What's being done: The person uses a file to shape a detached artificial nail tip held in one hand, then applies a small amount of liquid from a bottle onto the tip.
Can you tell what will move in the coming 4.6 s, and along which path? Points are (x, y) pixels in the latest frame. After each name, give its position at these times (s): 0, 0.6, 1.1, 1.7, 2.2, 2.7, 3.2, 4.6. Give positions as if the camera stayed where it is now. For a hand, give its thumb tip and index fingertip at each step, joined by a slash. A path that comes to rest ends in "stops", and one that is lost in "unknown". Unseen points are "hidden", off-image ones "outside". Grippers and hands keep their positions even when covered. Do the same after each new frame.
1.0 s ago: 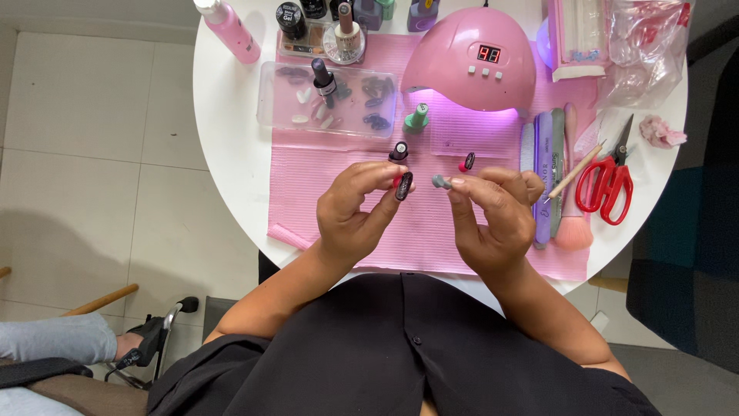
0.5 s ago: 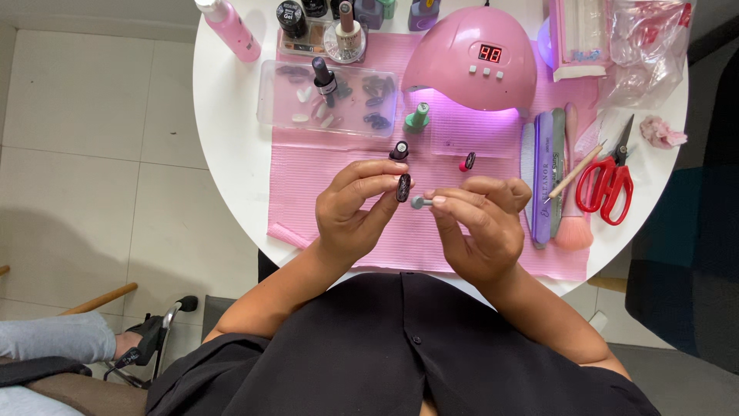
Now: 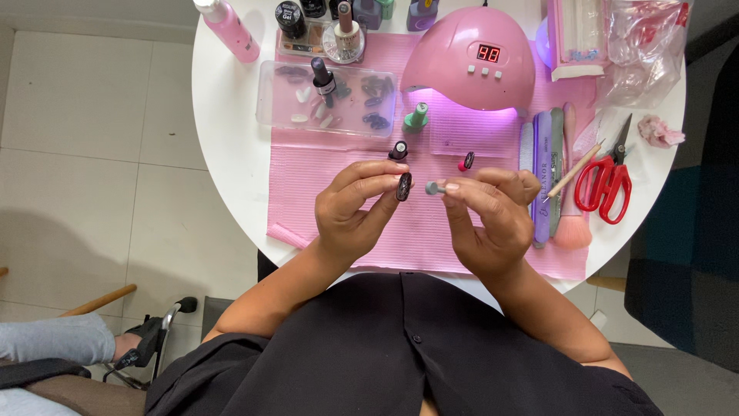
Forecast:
dark glittery nail tip on pink holder: (403, 186) (406, 190) (408, 191) (392, 178) (339, 142) (339, 139) (363, 150) (442, 170)
gray double-ended magnetic nail wand: (443, 190) (446, 173) (458, 171) (450, 183) (363, 180) (351, 138) (345, 154) (345, 154)
left hand: (405, 186)/(405, 183) (407, 190)/(410, 183) (405, 189)/(409, 185) (393, 180)/(390, 174) (342, 147)/(337, 141) (341, 145)/(339, 138) (365, 156)/(362, 150) (429, 176)/(437, 169)
right hand: (446, 191)/(443, 189) (444, 174)/(444, 173) (450, 168)/(453, 165) (454, 179)/(451, 166) (358, 190)/(352, 180) (343, 170)/(342, 149) (363, 190)/(358, 182) (442, 178)/(439, 171)

